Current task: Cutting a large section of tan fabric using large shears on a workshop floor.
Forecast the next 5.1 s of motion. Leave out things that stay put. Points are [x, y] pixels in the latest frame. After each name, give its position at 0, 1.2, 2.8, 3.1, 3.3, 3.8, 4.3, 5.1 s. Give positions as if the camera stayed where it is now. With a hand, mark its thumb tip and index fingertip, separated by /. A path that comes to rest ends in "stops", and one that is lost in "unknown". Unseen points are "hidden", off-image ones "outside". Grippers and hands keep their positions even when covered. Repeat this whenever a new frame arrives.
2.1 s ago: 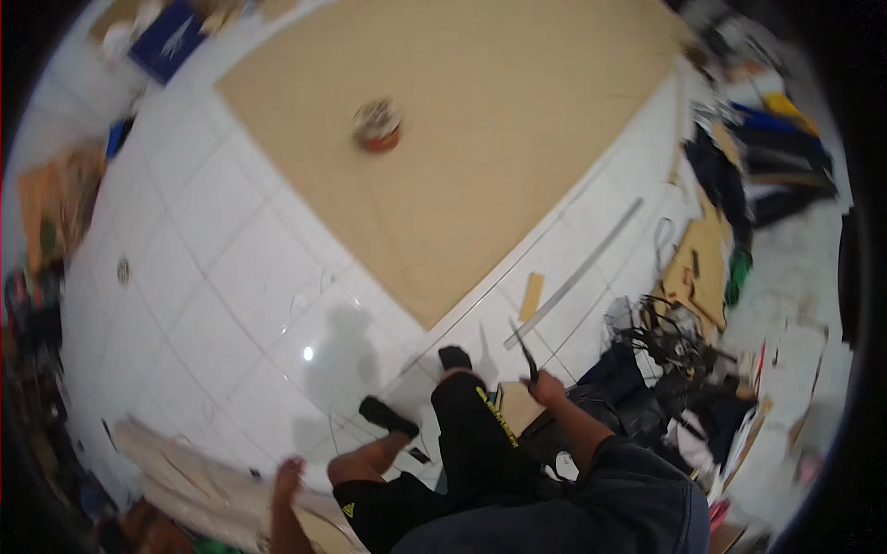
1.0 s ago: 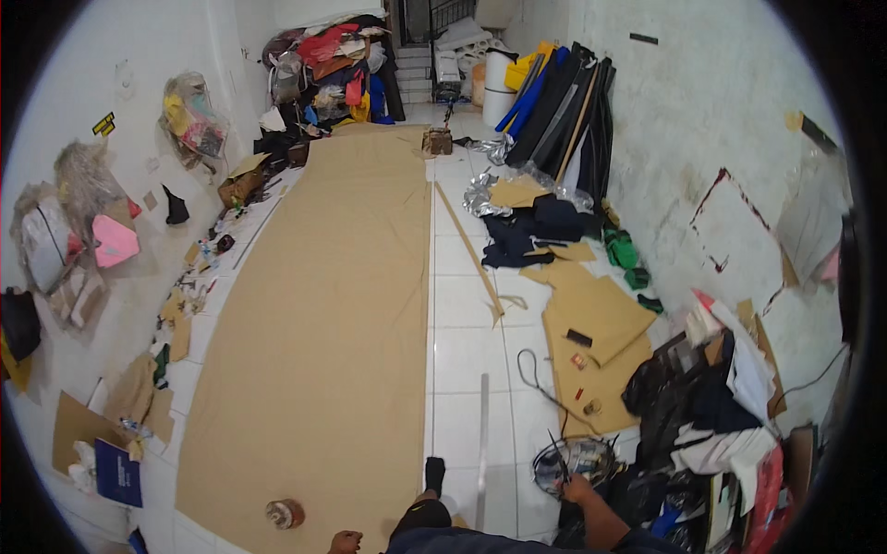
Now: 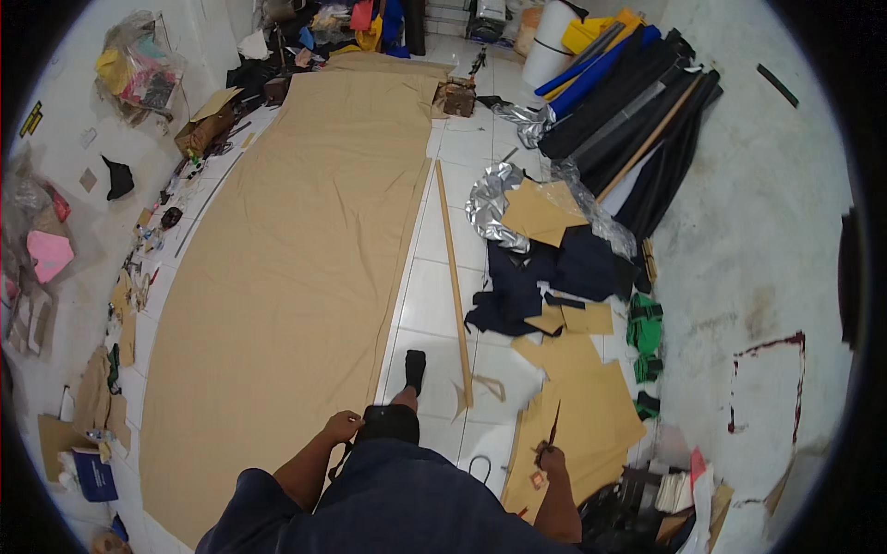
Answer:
large black shears: [552, 434] [505, 96] [445, 118] [451, 142] [450, 131] [440, 127] stops
large tan fabric sheet: [298, 256] [298, 256] [298, 256] [298, 256] [298, 256] [382, 166] [381, 169] [378, 175]
left hand: [362, 422]/[358, 421] [407, 203]/[403, 213] [426, 216]/[427, 222] [418, 248]/[420, 254] [404, 253]/[409, 257] [389, 257]/[394, 263] [396, 250]/[397, 250] [402, 251]/[406, 254]
right hand: [539, 446]/[535, 454] [514, 127]/[518, 127] [452, 125]/[455, 129] [458, 144]/[462, 142] [459, 139]/[463, 140] [416, 149]/[419, 152] [421, 140]/[423, 142] [428, 149]/[432, 149]

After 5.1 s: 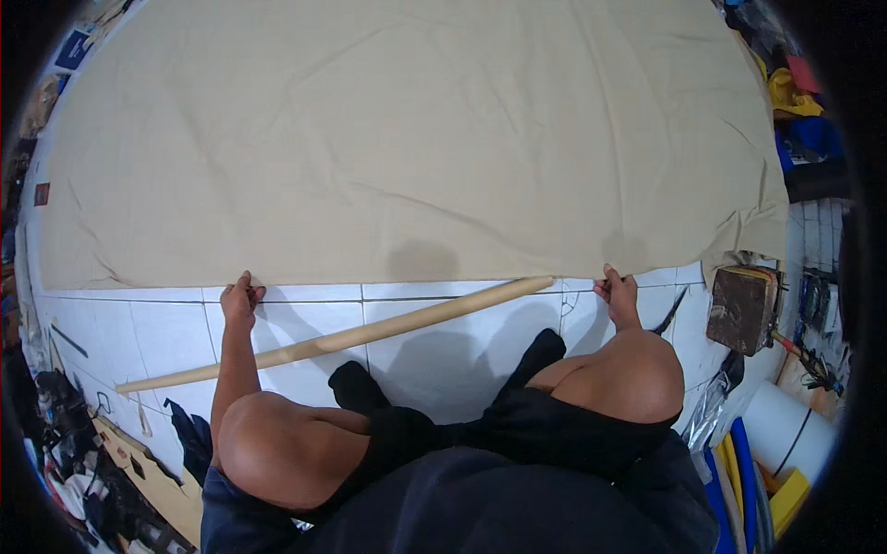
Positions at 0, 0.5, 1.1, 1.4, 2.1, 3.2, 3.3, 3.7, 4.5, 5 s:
long cardboard tube: [340, 341] [340, 341] [340, 341] [340, 341] [252, 285] [617, 95] [606, 93] [511, 109] [346, 73] [218, 249]
large tan fabric sheet: [402, 125] [267, 129] [186, 147] [187, 133] [291, 86] stops
left hand: [246, 273]/[248, 281] [273, 264]/[276, 275] [240, 266]/[248, 275] [242, 274]/[247, 281] [163, 300]/[167, 308] [225, 273]/[204, 287] [233, 271]/[213, 286] [229, 261]/[210, 277] [236, 272]/[216, 280] [205, 319]/[205, 320]
right hand: [608, 262]/[611, 273] [618, 258]/[619, 276] [611, 249]/[605, 261] [605, 249]/[615, 254] [485, 294]/[464, 253] [617, 182]/[630, 169] [618, 182]/[632, 170] [528, 170]/[542, 142] [351, 138]/[358, 107] [235, 269]/[217, 244]

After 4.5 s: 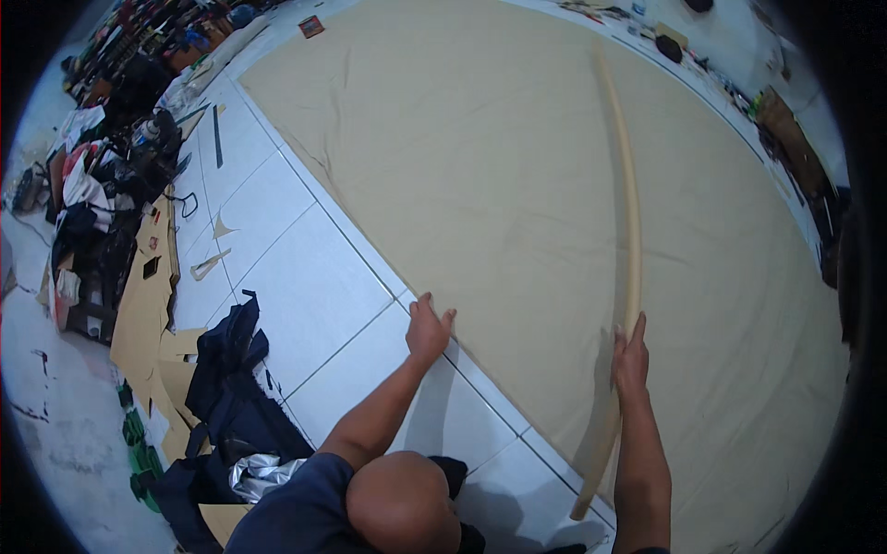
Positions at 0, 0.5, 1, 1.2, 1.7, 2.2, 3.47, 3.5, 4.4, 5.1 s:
long cardboard tube: [635, 263] [415, 248] [473, 153] [447, 133] [332, 161] [434, 79] [282, 116] [276, 119] [455, 75] [323, 194]
left hand: [451, 312]/[426, 295] [381, 302]/[378, 301] [344, 256]/[318, 255] [350, 260]/[323, 258] [348, 264]/[322, 261] [295, 197]/[278, 202] [308, 196]/[286, 199] [308, 197]/[286, 199] [302, 197]/[283, 199] [289, 217]/[287, 217]
right hand: [622, 332]/[641, 314] [455, 311]/[460, 277] [487, 208]/[505, 184] [450, 179]/[466, 151] [349, 188]/[355, 165] [430, 100]/[447, 86] [285, 126]/[289, 111] [280, 126]/[284, 112] [468, 89]/[479, 80] [337, 208]/[342, 190]

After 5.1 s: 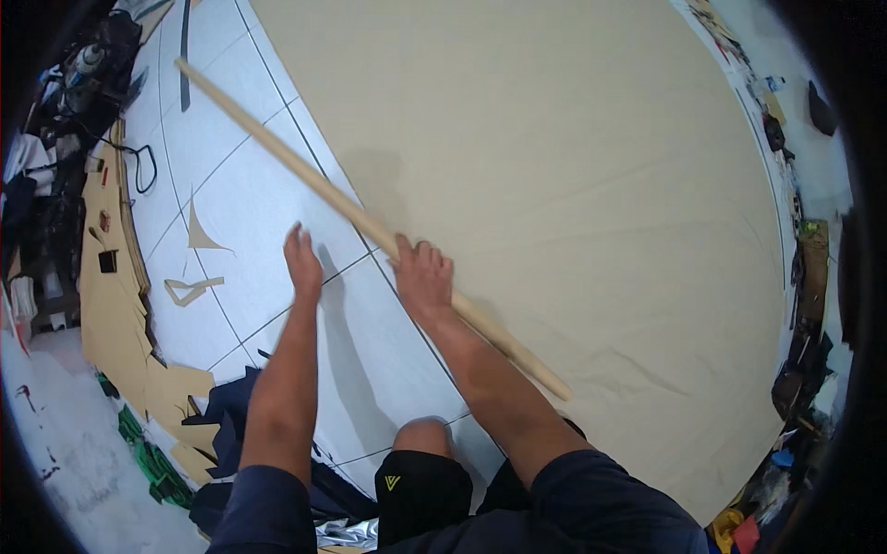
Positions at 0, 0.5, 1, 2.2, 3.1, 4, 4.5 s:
long cardboard tube: [367, 224] [526, 212] [706, 305] [686, 450] [660, 444] [666, 251] [522, 143]
left hand: [303, 238]/[296, 227] [481, 306]/[458, 274] [469, 301]/[452, 270] [576, 368]/[585, 316] [568, 422]/[603, 387] [509, 246]/[492, 218] [492, 119]/[455, 97]
right hand: [392, 260]/[402, 231] [548, 298]/[556, 276] [683, 360]/[695, 353] [660, 463]/[660, 469] [619, 478]/[633, 477] [650, 360]/[670, 344] [605, 283]/[622, 257]

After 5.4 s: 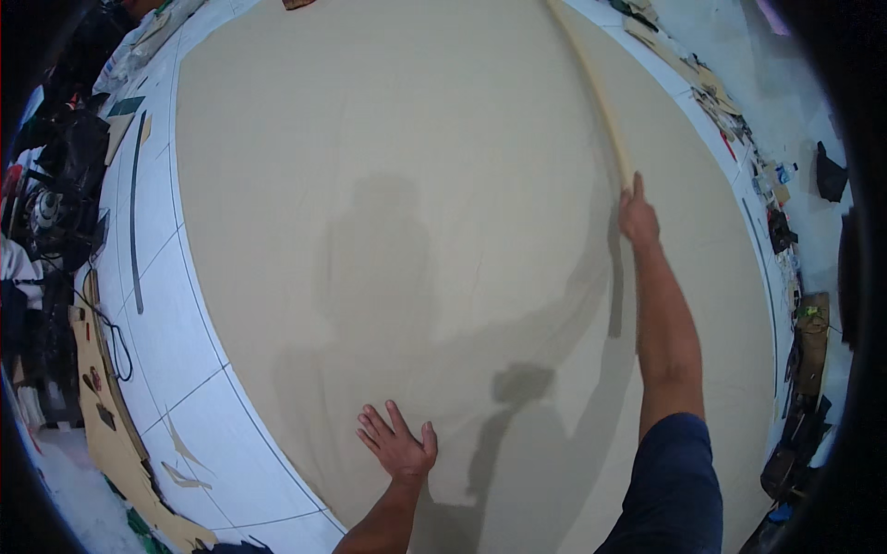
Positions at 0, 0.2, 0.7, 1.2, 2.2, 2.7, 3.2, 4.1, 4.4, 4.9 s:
long cardboard tube: [619, 150] [567, 140] [568, 93] [387, 253] [559, 267] [655, 500] outside [536, 525] [397, 536] outside
left hand: [427, 428]/[389, 404] [429, 427]/[390, 402] [435, 428]/[397, 404] [434, 426]/[395, 403] [429, 416]/[393, 395] [358, 439]/[341, 415] outside outside outside outside
right hand: [630, 189]/[642, 176] [594, 186]/[605, 164] [575, 128]/[589, 111] [429, 365]/[440, 321] [565, 356]/[586, 327] outside outside outside outside outside

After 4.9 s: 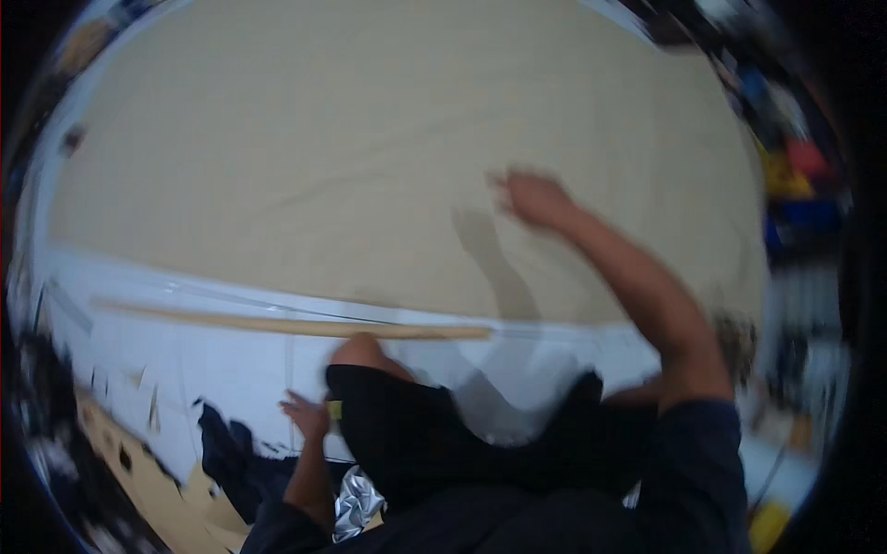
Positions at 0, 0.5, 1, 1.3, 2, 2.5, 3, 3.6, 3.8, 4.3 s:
large black shears: [674, 373] [674, 373] [674, 373] [674, 373] [674, 373] [684, 359] [668, 380] [663, 360] [662, 354] [617, 356]
large tan fabric sheet: [402, 145] [402, 145] [402, 145] [402, 145] [402, 145] [402, 145] [402, 145] [402, 145] [567, 217] [563, 215]
left hand: [328, 403]/[288, 392] [351, 263]/[335, 246] [519, 303]/[498, 270] [522, 300]/[502, 268] [571, 341]/[576, 311] [587, 336]/[587, 331] [592, 334]/[596, 330] stops
right hand: [503, 209]/[494, 182] [636, 305]/[644, 282] [602, 323]/[612, 301] [613, 320]/[625, 298] [639, 338]/[650, 329] [651, 371]/[651, 379] [646, 390]/[651, 390] [638, 394]/[640, 383] [639, 406]/[633, 396] [599, 376]/[591, 388]

